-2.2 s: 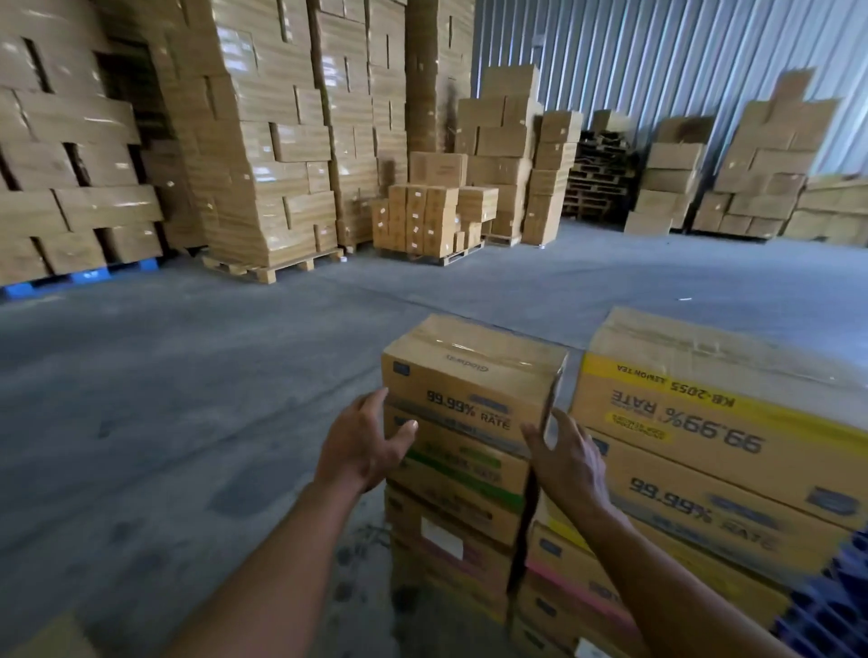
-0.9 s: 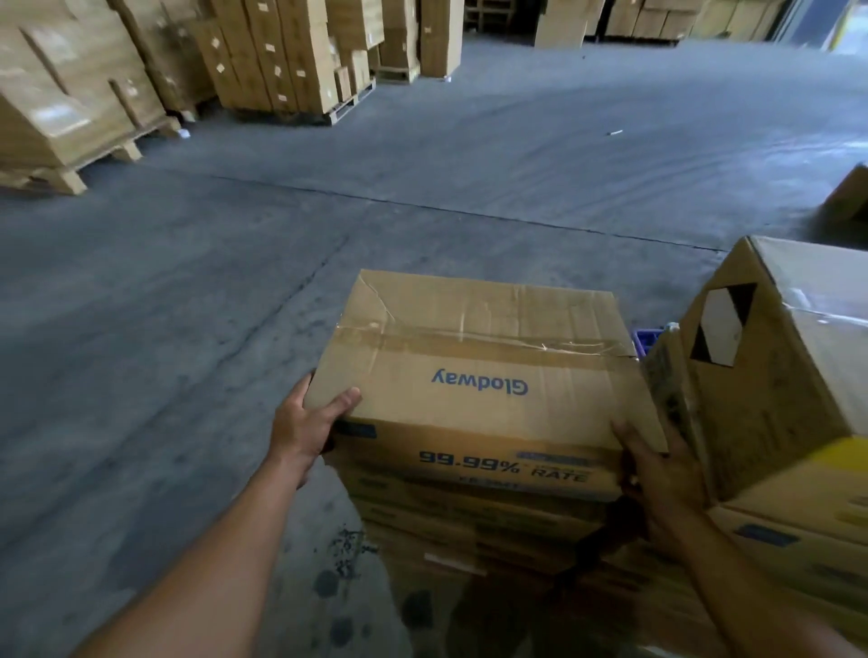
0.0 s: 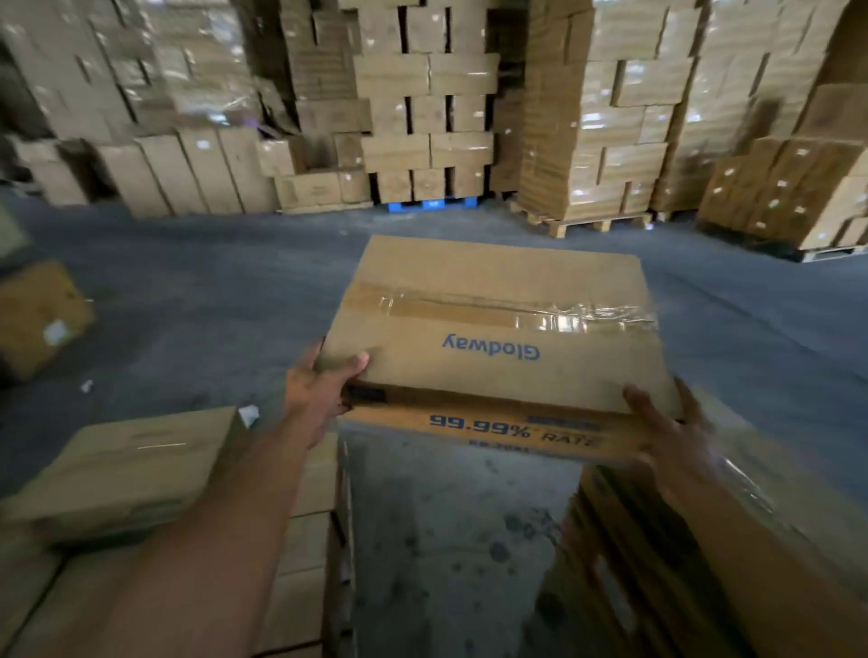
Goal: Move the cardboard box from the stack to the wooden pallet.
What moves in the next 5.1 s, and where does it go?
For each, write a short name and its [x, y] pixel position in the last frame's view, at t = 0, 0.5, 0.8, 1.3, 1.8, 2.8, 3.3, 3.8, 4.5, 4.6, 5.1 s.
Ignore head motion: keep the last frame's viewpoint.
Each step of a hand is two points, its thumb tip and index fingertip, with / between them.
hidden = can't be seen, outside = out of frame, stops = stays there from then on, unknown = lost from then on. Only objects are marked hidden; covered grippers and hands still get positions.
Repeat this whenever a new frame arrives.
cardboard box with blue stripe: [495, 342] [270, 367] [272, 379] [303, 420] [301, 432] [287, 440] [286, 435] [303, 446] stops
cardboard box with green stripe: [658, 522] [658, 522] [658, 522] [658, 522] [658, 522] [658, 522] [658, 522] [658, 522] [658, 522] [658, 522] [722, 488]
left hand: [367, 355]/[344, 341] [148, 398]/[132, 383] [162, 414]/[156, 398] [228, 456]/[218, 454] [228, 469]/[222, 462] [209, 479]/[194, 472] [217, 478]/[204, 471] [239, 412]/[238, 401] [563, 418]/[555, 397] [591, 422]/[580, 398] [641, 419]/[616, 392]
right hand: [627, 388]/[648, 367] [368, 391]/[399, 374] [349, 391]/[363, 379] [359, 420]/[365, 411] [356, 438]/[364, 429] [343, 455]/[354, 450] [344, 450]/[373, 440] [387, 441]/[418, 431] [715, 527]/[750, 581] [735, 540]/[794, 598] [779, 576]/[846, 631]

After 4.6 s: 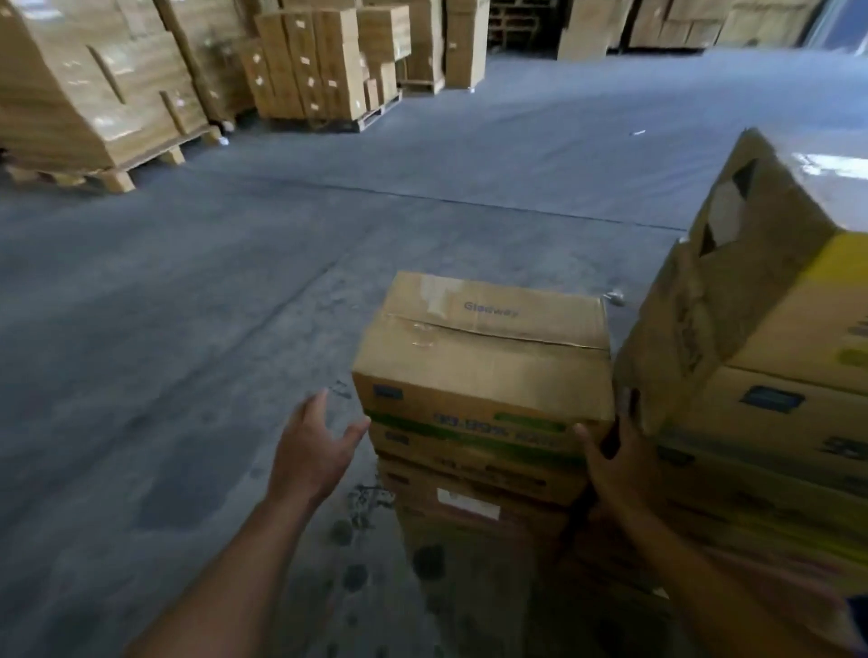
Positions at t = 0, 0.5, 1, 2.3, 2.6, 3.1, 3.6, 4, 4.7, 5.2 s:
left hand: [364, 415]/[323, 391] [392, 350]/[344, 337] [392, 355]/[373, 348] unknown
right hand: [576, 413]/[615, 409] [577, 394]/[621, 391] [575, 392]/[599, 395] unknown

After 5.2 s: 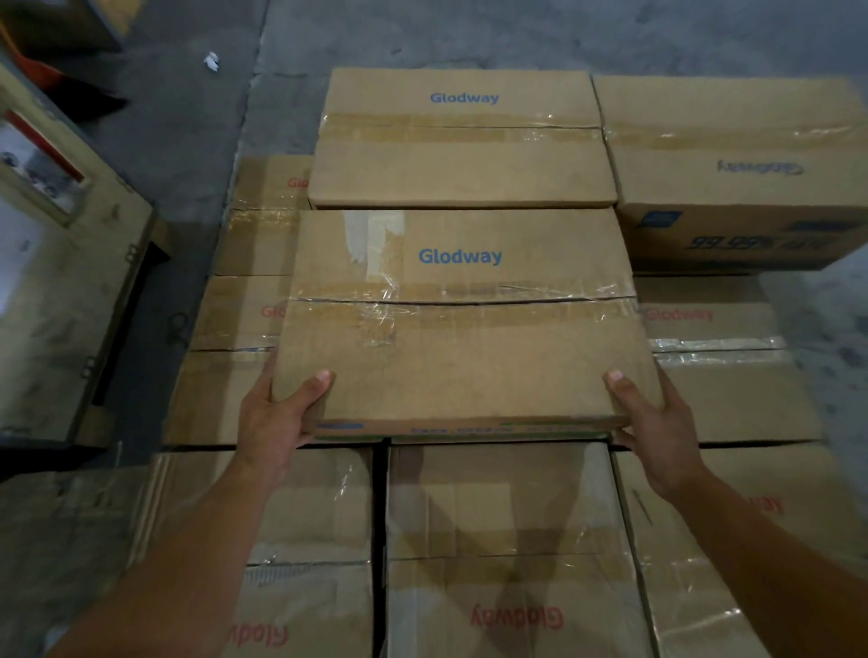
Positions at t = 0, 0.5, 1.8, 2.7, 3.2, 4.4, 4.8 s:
left hand: [330, 374]/[305, 346] [368, 291]/[318, 235] unknown
right hand: [611, 372]/[622, 356] outside unknown

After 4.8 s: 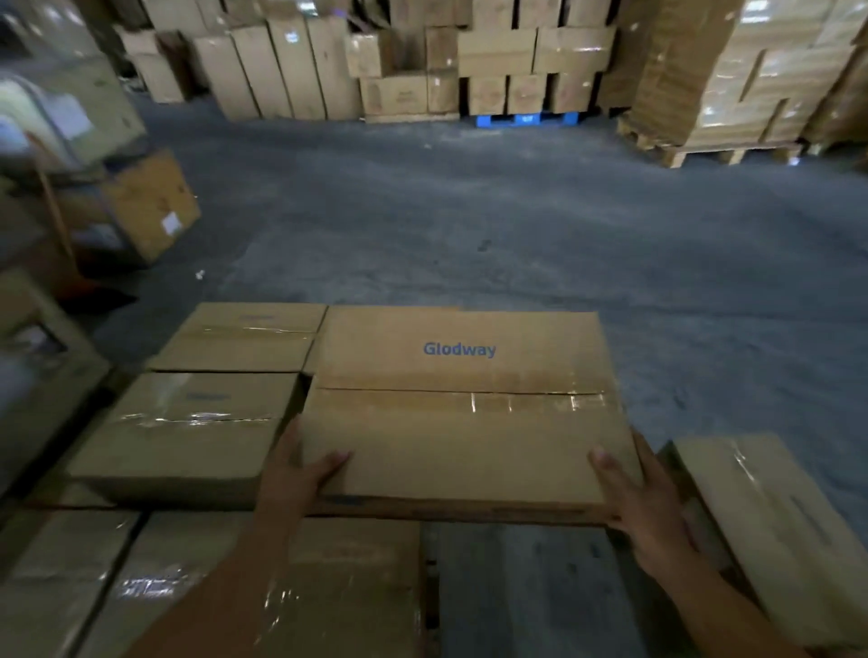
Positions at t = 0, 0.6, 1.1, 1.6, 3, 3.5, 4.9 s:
brown Glodway cardboard box: [464, 411] [365, 412] [353, 415] [357, 415] [369, 477] stops
cardboard box with pink stripe and white label: [773, 522] [773, 522] [773, 522] [773, 522] [773, 522] [773, 522] [740, 579]
left hand: [355, 453]/[324, 422] [292, 449]/[272, 424] [291, 446]/[271, 435] [295, 447]/[272, 434] [379, 352]/[375, 343] [642, 392]/[632, 366] [706, 452]/[692, 421]
right hand: [596, 443]/[612, 422] [457, 441]/[475, 430] [434, 437]/[445, 424] [429, 437]/[450, 429] [505, 383]/[531, 379] [815, 490]/[843, 503] [787, 602]/[817, 645]

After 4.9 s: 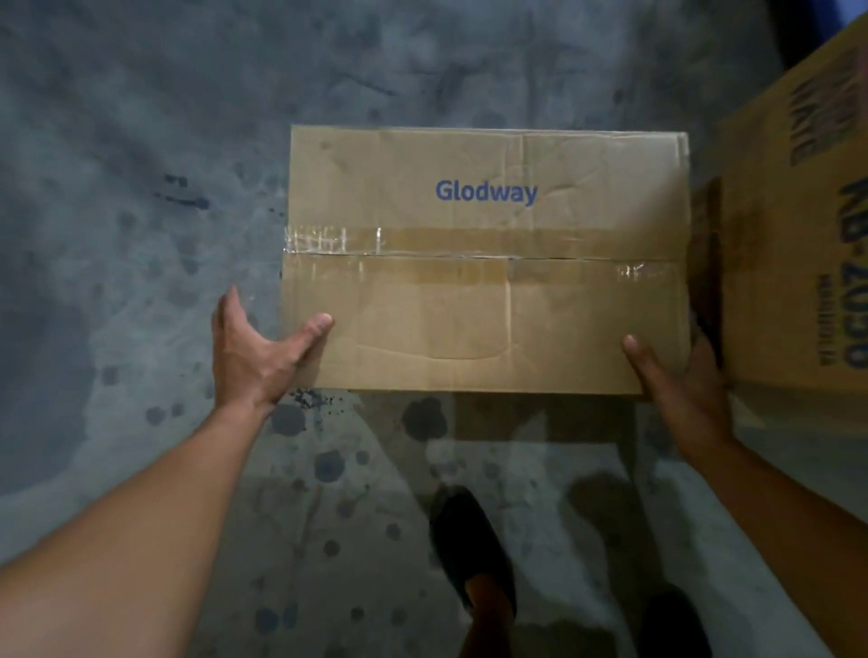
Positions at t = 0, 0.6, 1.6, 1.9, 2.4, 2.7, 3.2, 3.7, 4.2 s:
cardboard box with pink stripe and white label: [486, 261] [435, 274] hidden hidden hidden hidden hidden outside outside
left hand: [329, 317]/[241, 288] [170, 427]/[166, 384] unknown
right hand: [628, 337]/[672, 315] [724, 294]/[715, 290] unknown

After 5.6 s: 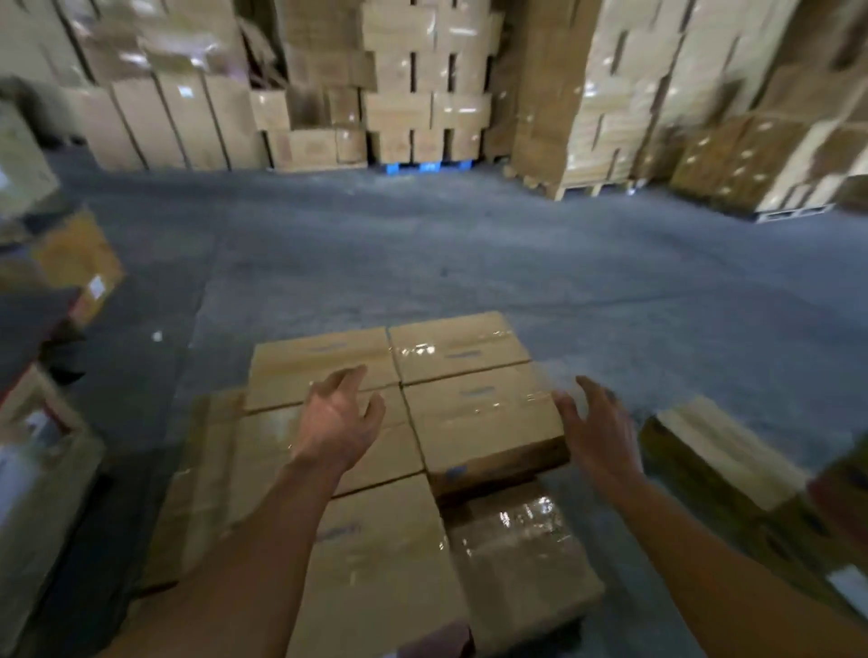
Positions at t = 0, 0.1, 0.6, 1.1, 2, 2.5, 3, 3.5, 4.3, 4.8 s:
cardboard box with yellow stripe: [719, 461] [719, 461] [719, 461] [719, 461] [719, 461] [721, 429] [718, 422] [733, 351] outside outside
left hand: [379, 396]/[361, 380] [449, 358]/[429, 342] [809, 335]/[761, 324] outside/[836, 311] [681, 413]/[670, 402] [672, 422]/[649, 405] [669, 410]/[660, 406] [672, 347]/[650, 335] [754, 286]/[714, 270] [772, 376]/[731, 342]
right hand: [560, 391]/[579, 378] [628, 367]/[648, 353] outside outside [761, 470]/[771, 486] [748, 477]/[769, 496] [750, 470]/[765, 480] [787, 391]/[810, 403] outside outside

